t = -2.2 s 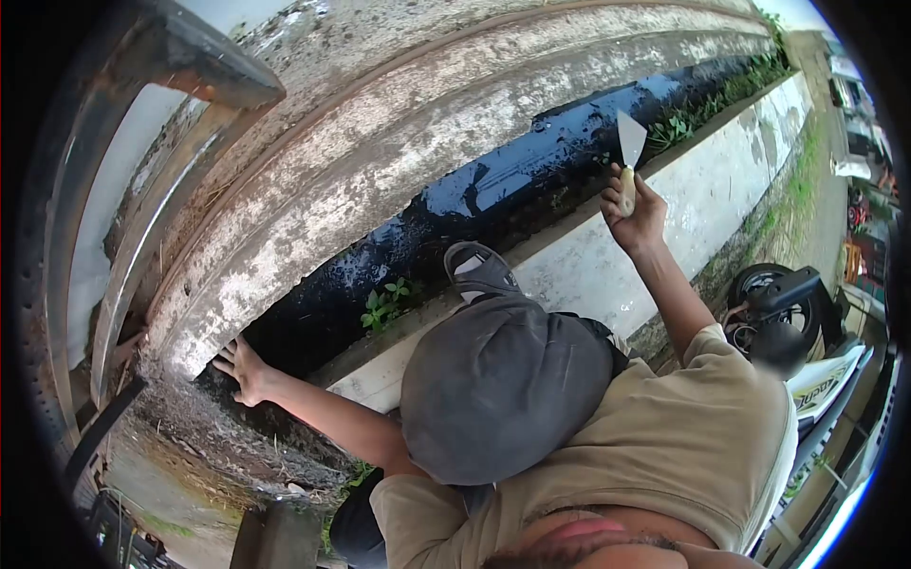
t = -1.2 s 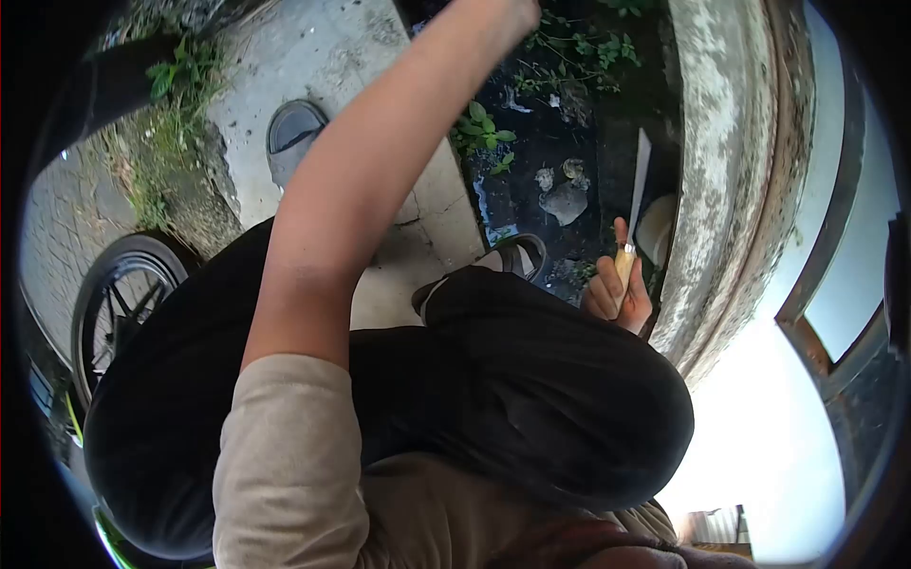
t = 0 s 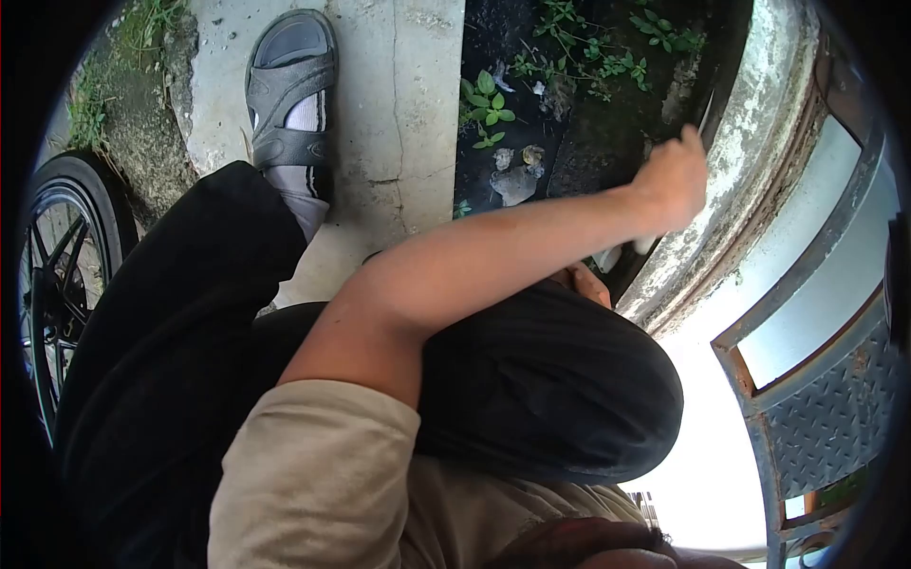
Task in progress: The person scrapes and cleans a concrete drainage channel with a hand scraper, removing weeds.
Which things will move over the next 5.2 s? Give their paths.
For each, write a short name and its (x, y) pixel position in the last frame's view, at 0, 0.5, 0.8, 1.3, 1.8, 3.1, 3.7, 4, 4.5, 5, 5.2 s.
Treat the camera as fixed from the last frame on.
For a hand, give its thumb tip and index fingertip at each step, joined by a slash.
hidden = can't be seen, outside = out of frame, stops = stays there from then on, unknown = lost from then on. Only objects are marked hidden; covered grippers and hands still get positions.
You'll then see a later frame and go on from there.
metal scraper with wooden handle: (666, 192) (637, 223) (644, 202) (651, 164) (628, 143) (654, 163) (670, 152) (673, 153) (672, 153) (664, 155) (671, 151)
left hand: (675, 184)/(669, 164) (648, 219)/(638, 212) (650, 198)/(645, 184) (665, 153)/(658, 156) (634, 127)/(639, 143) (673, 138)/(651, 157) (686, 133)/(673, 149) (683, 129)/(672, 149) (687, 133)/(674, 150) (678, 122)/(658, 150) (684, 119)/(664, 146)
right hand: (582, 268)/(554, 249) (565, 280)/(539, 263) (563, 281)/(537, 265) (560, 282)/(535, 266) (559, 278)/(533, 264) (684, 284)/(706, 279) (696, 280)/(708, 269) stops

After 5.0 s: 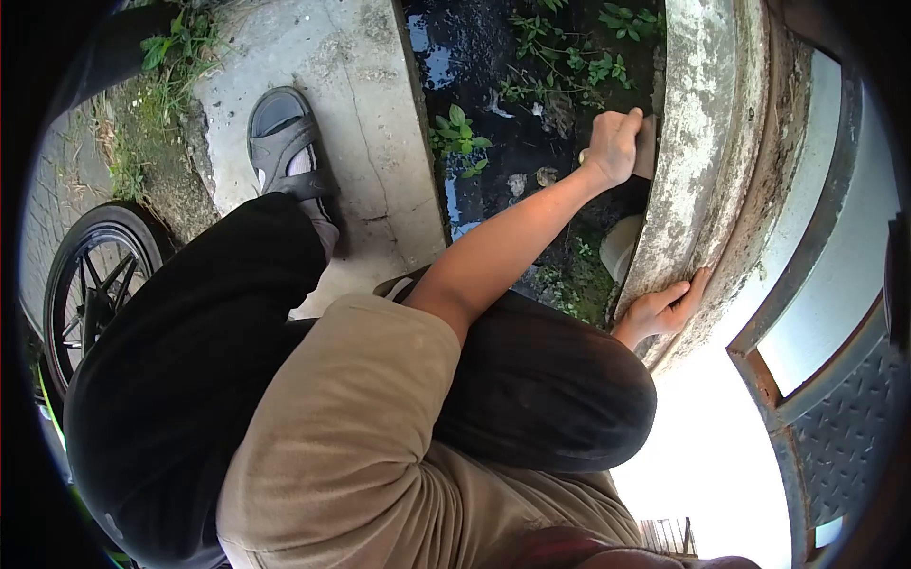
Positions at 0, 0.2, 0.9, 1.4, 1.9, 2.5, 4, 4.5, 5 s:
metal scraper with wooden handle: (631, 147) (638, 141) (613, 157) (609, 195) (562, 296) (555, 359) (555, 381) (569, 374) (564, 371)
left hand: (635, 108)/(625, 143) (641, 102)/(632, 138) (635, 122)/(621, 158) (635, 146)/(632, 172) (613, 267)/(582, 303) (594, 529)/(605, 519) (580, 345)/(584, 337) (595, 364)/(577, 370) (593, 362)/(577, 370)
right hand: (692, 285)/(704, 271) (690, 284)/(704, 271) (588, 276)/(602, 258) (537, 220)/(547, 208) (541, 298)/(559, 292) (552, 348)/(548, 348) (551, 386)/(544, 381) (563, 378)/(561, 371) (558, 373)/(552, 365)

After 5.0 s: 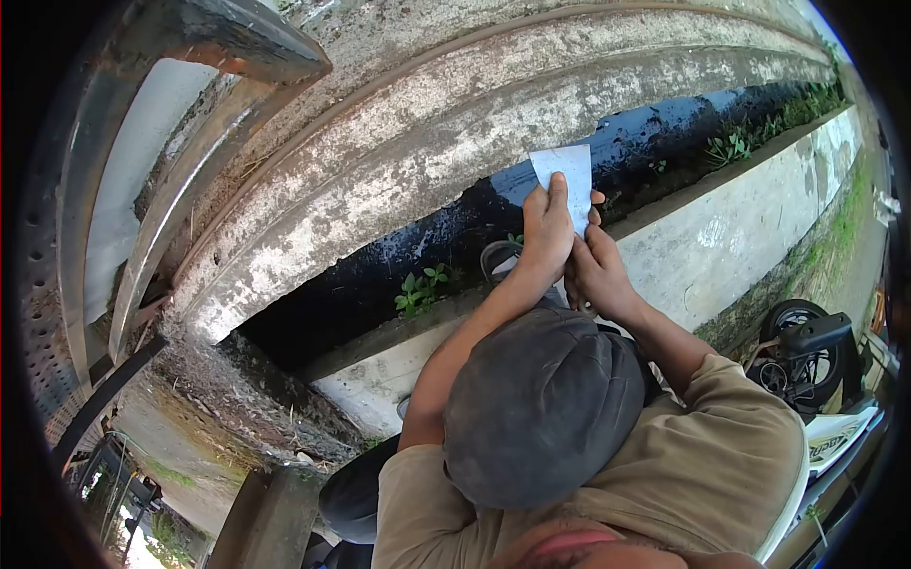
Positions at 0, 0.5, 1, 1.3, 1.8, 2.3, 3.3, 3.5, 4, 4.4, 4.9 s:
metal scraper with wooden handle: (572, 216) (572, 218) (575, 213) (572, 210) (567, 224) (584, 147) (549, 190) (511, 226) (342, 258) (384, 275) (334, 248)
left hand: (554, 169)/(581, 178) (554, 172)/(580, 182) (554, 170)/(584, 187) (545, 160)/(579, 178) (544, 183)/(575, 198) (460, 270)/(461, 249) (349, 260)/(355, 250) (284, 305)/(301, 271) (270, 325)/(262, 298) (336, 304)/(340, 283) (313, 252)/(310, 240)
right hand: (570, 232)/(562, 239) (564, 234)/(559, 243) (567, 232)/(562, 239) (563, 222)/(559, 231) (571, 240)/(567, 249) (579, 154)/(573, 153) (555, 200)/(561, 189) (508, 230)/(516, 221) (358, 270)/(371, 260) (393, 281)/(398, 278) (351, 262)/(350, 259)

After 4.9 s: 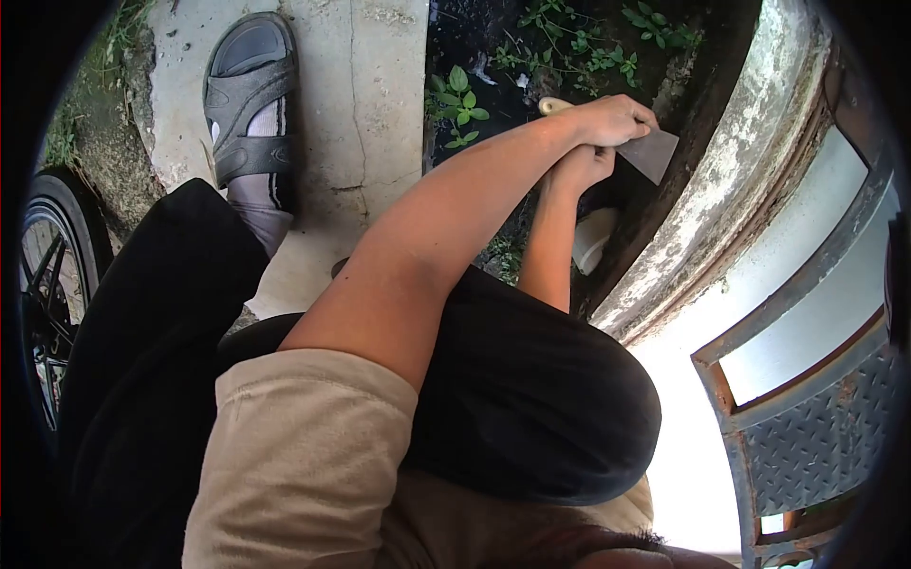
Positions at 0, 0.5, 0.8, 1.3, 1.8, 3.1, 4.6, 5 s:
metal scraper with wooden handle: (623, 144) (645, 146) (650, 158) (649, 158) (650, 165) (623, 178) (633, 140) (640, 120)
left hand: (647, 131)/(653, 137) (668, 137)/(670, 135) (674, 145)/(675, 146) (668, 148)/(672, 147) (668, 155)/(675, 155) (639, 157)/(643, 150) (550, 42)/(558, 23) (501, 10)/outside
right hand: (588, 123)/(589, 120) (621, 121)/(605, 120) (626, 131)/(612, 132) (630, 142)/(617, 132) (627, 144)/(615, 130) (609, 163)/(605, 151) (631, 129)/(624, 115) (634, 108)/(622, 96)

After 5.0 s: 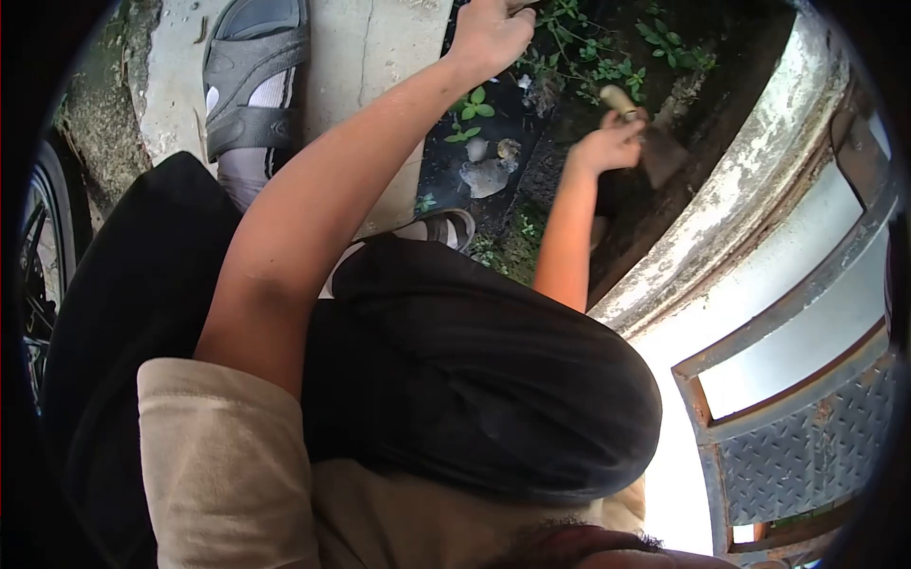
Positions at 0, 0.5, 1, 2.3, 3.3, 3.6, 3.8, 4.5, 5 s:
metal scraper with wooden handle: (645, 135) (640, 123) (653, 104) (621, 122) (524, 209) (507, 212) (478, 168) (463, 176) (451, 157)
broad-leaved green weed: (470, 111) (470, 111) (470, 111) (470, 111) (470, 111) (483, 94) (477, 98) (453, 23) outside
left hand: (528, 9)/outside outside outside (552, 10)/outside (428, 108)/(441, 91) (450, 84)/(455, 73) (454, 82)/(460, 71) (462, 8)/outside (483, 77)/(497, 67)
right hand: (640, 123)/(629, 109) (643, 113)/(633, 102) (652, 94)/(643, 81) (615, 114)/(609, 103) (517, 219)/(509, 224) (504, 216)/(506, 206) (490, 188)/(491, 168) (458, 185)/(454, 185) (444, 168)/(435, 171)

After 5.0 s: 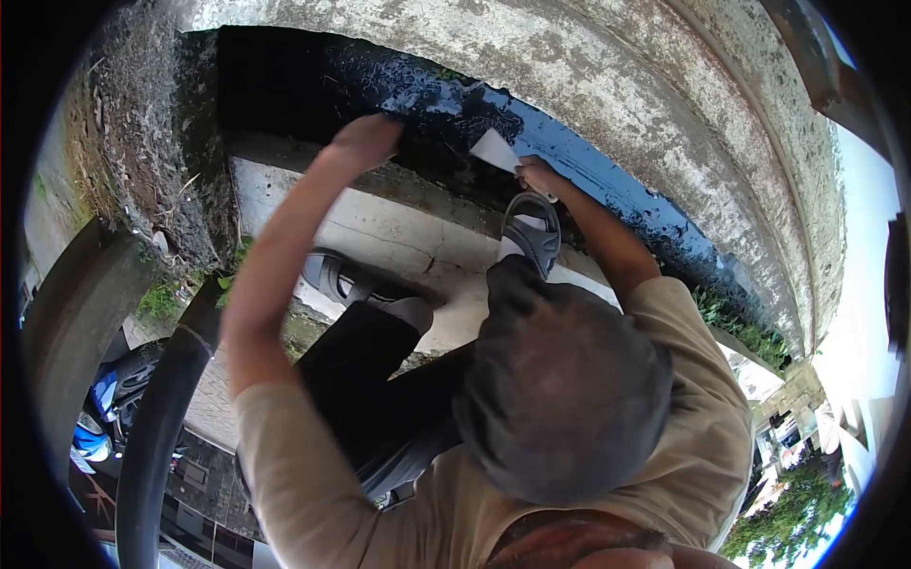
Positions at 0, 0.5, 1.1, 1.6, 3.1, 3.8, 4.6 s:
metal scraper with wooden handle: (511, 162) (602, 230) (561, 151) (379, 138) (707, 320) (669, 292) (663, 266)
broad-leaved green weed: (281, 244) (258, 262) stops
small green weed sprig: hidden hidden hidden hidden (672, 304) (636, 263) hidden
left hand: (390, 161)/(393, 141) (458, 178)/(460, 175) (254, 224)/(256, 219) (264, 350)/(256, 326) (636, 258)/(641, 234) (614, 262)/(614, 246) (543, 219)/(524, 203)
right hand: (516, 173)/(518, 180) (602, 232)/(600, 236) (561, 161)/(566, 169) (394, 148)/(408, 142) (698, 316)/(696, 320) (670, 304)/(670, 295) (667, 276)/(667, 265)

